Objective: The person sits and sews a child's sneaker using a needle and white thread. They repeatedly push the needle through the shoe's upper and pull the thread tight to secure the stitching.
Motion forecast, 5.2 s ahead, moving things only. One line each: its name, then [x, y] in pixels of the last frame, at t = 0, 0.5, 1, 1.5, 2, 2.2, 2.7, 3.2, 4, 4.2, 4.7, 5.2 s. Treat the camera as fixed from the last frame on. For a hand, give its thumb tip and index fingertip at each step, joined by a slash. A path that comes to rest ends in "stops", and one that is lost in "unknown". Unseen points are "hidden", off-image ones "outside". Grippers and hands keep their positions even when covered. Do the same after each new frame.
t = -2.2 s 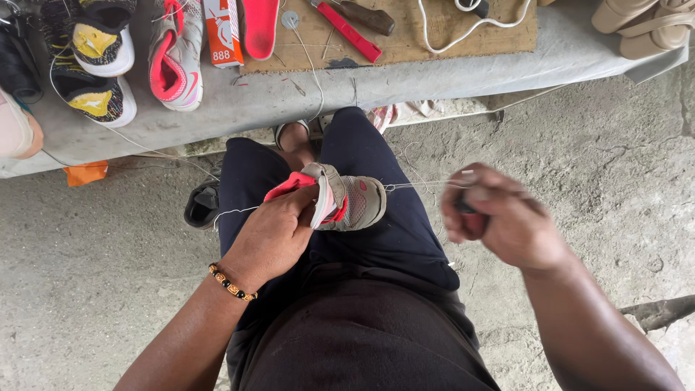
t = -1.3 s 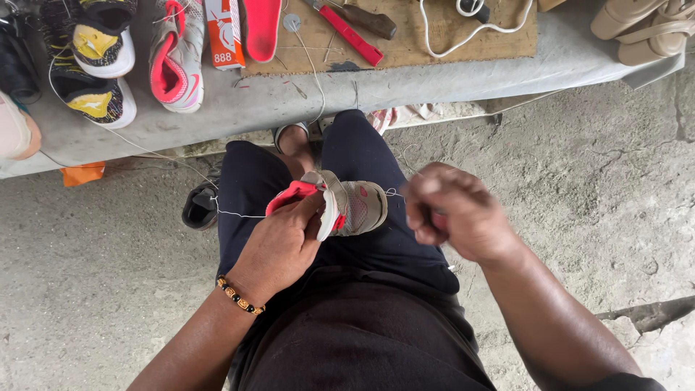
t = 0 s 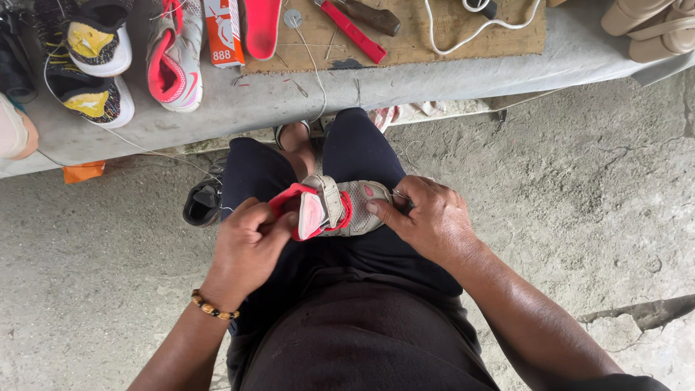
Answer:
stitching awl with red and black handle: [404, 203] [405, 203] [432, 213] [405, 204] [406, 204] [413, 206] [406, 204] [399, 202] [384, 205] [398, 198] stops
white sewing thread: [226, 209] [286, 214] [250, 196] [244, 195] stops
left hand: [298, 218]/[274, 237] [279, 216]/[263, 235] [372, 232]/[373, 176] [372, 215]/[369, 176] [372, 216]/[370, 177] [373, 216]/[371, 180] [373, 210]/[371, 184] [373, 205]/[368, 189] [369, 201]/[370, 190] [377, 204]/[371, 184] [305, 212]/[270, 160] [340, 191]/[333, 156]
right hand: [375, 200]/[399, 203] [374, 206]/[398, 201] [431, 202]/[414, 184] [404, 205]/[384, 189] [405, 206]/[385, 190] [409, 206]/[392, 191] [397, 205]/[392, 201] [403, 204]/[388, 197] [381, 203]/[394, 207] [398, 204]/[396, 198] [402, 200]/[392, 188] [393, 202]/[392, 188]

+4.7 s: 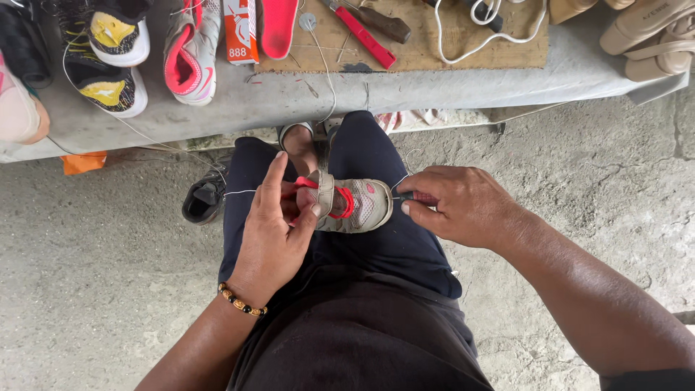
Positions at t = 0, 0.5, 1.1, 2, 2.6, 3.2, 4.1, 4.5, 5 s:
stitching awl with red and black handle: [410, 195] [408, 196] [416, 193] [404, 209] [398, 197] [422, 207] [408, 190] [419, 186] [432, 192]
white sewing thread: [241, 192] [241, 192] [205, 199] [246, 197] [248, 200] [252, 200] [254, 201] [262, 197] [402, 182]
left hand: [312, 208]/[282, 156] [350, 187]/[345, 153] [273, 251]/[280, 243] [340, 219]/[347, 221] [334, 209]/[342, 208] [336, 203]/[340, 202] [228, 207]/[233, 197] [265, 201]/[260, 177] [279, 207]/[278, 181]
right hand: [408, 200]/[398, 188] [399, 202]/[398, 188] [408, 201]/[404, 187] [395, 212]/[418, 209] [396, 205]/[399, 194] [420, 196]/[415, 212] [381, 196]/[400, 186] [411, 186]/[405, 170] [421, 195]/[414, 180]

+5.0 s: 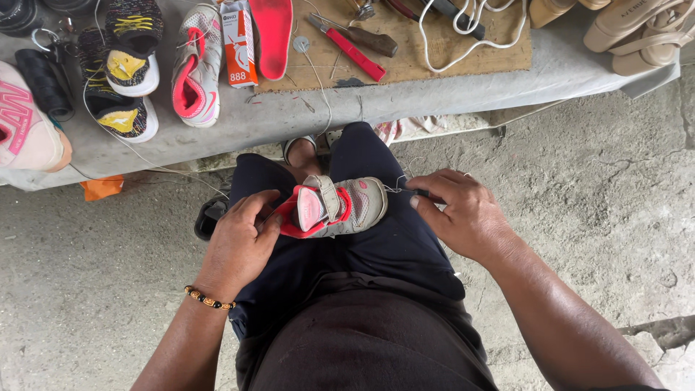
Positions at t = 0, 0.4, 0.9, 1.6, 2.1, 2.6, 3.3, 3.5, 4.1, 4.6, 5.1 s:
stitching awl with red and black handle: [424, 194] [438, 213] [424, 207] [406, 199] [408, 204] [454, 193] [407, 206] [406, 206] [412, 203] [388, 197] [409, 202]
white sewing thread: [396, 187] [402, 189] [284, 216] [263, 178] [285, 218] [271, 173] [267, 157] stops
left hand: [279, 217]/[278, 193] [280, 218]/[282, 201] [275, 224]/[259, 241] [306, 219]/[299, 213] [270, 219]/[255, 240] [389, 237]/[374, 186] [374, 211]/[371, 179] [374, 211]/[372, 178] [377, 208]/[372, 179] [373, 205]/[370, 180] [372, 207]/[364, 191]
right hand: [413, 198]/[406, 184] [433, 205]/[415, 204] [415, 198]/[402, 166] [378, 206]/[400, 183] [378, 202]/[404, 205] [443, 191]/[433, 176] [405, 209]/[387, 192] [408, 208]/[389, 190] [405, 200]/[389, 192] [393, 201]/[390, 201] [402, 207]/[401, 200]

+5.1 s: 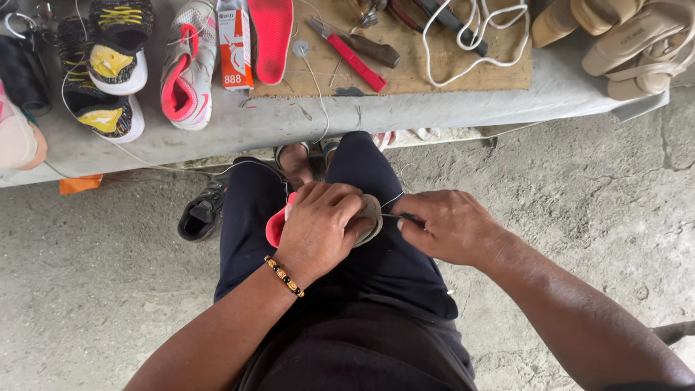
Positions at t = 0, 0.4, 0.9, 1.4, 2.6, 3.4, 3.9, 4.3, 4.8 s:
gray and pink child's sneaker with velcro strap: [326, 222] [326, 218] [336, 217] [329, 221] [334, 217] [335, 221] [333, 222] [334, 223] [344, 225]
stitching awl with red and black handle: [406, 218] [391, 213] [407, 210] [404, 212] [410, 211] [416, 200] [414, 205] [411, 209] [405, 218]
white sewing thread: [261, 164] [261, 164] [261, 164] [261, 164] [261, 164] [250, 172] [298, 220] [216, 216] [254, 206]
left hand: [369, 222]/[361, 205] [376, 217]/[361, 214] [331, 202]/[312, 161] [295, 211]/[272, 175] [298, 211]/[296, 199] [290, 219]/[302, 214] [282, 229]/[280, 226] [298, 228]/[301, 223] [336, 230]/[343, 233]
right hand: [399, 223]/[398, 216] [392, 219]/[374, 209] [399, 219]/[395, 206] [397, 217]/[395, 206] [404, 219]/[399, 204] [407, 207]/[404, 197] [404, 206]/[399, 197] [404, 215]/[398, 204] [397, 221]/[404, 215]

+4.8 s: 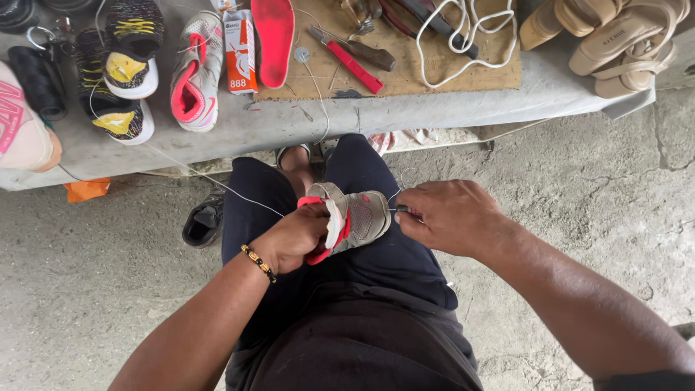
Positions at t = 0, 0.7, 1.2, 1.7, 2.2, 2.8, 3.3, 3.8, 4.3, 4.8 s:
stitching awl with red and black handle: [404, 210] [396, 207] [420, 206] [406, 219] [410, 204] [416, 196] [425, 199] [526, 203] [425, 220] [408, 204]
white sewing thread: [258, 203] [261, 203] [262, 201] [264, 200] [262, 198] [272, 210] [291, 216] [290, 215] [249, 210] [243, 210]
left hand: [338, 225]/[345, 228] [342, 225]/[343, 229] [347, 220]/[347, 221] [341, 220]/[339, 225] [334, 218]/[329, 223] [266, 212]/[259, 188] [286, 221]/[282, 206] [268, 211]/[263, 230] [316, 220]/[321, 209] [315, 225]/[305, 221]
right hand: [396, 213]/[403, 208] [392, 214]/[405, 208] [389, 213]/[429, 206] [399, 204]/[395, 221] [383, 225]/[405, 206] [408, 197]/[405, 184] [419, 201]/[413, 191] [544, 182]/[521, 147] [414, 193]/[401, 209] [377, 205]/[405, 196]

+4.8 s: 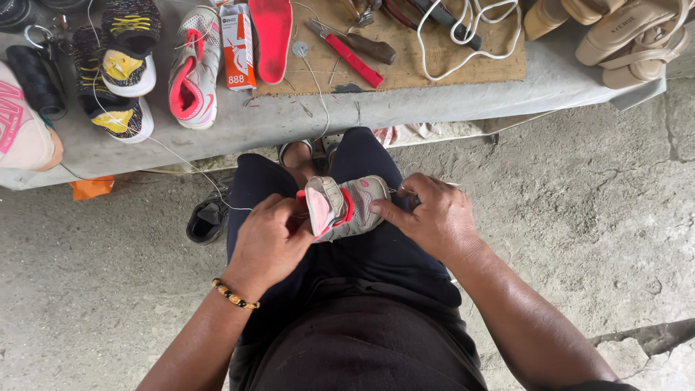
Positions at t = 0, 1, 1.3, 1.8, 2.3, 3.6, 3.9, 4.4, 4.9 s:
stitching awl with red and black handle: [407, 200] [458, 192] [423, 210] [402, 199] [409, 201] [408, 189] [404, 196] [401, 202] [412, 192]
white sewing thread: [240, 209] [233, 202] [247, 196] [247, 196] [247, 196] [247, 196] [247, 196] [247, 196] [298, 213]
left hand: [314, 223]/[304, 218] [346, 208]/[330, 175] [378, 213]/[369, 169] [375, 201]/[365, 169] [377, 206]/[355, 196] [297, 220]/[309, 171] [316, 206]/[327, 193] [315, 192]/[311, 162] [274, 227]/[277, 217]
right hand: [376, 201]/[405, 192] [450, 182]/[438, 171] [419, 219]/[401, 193] [404, 202]/[387, 185] [403, 198]/[389, 190] [402, 193]/[395, 184] [395, 198]/[388, 190] [393, 205]/[390, 194] [399, 197]/[395, 187]

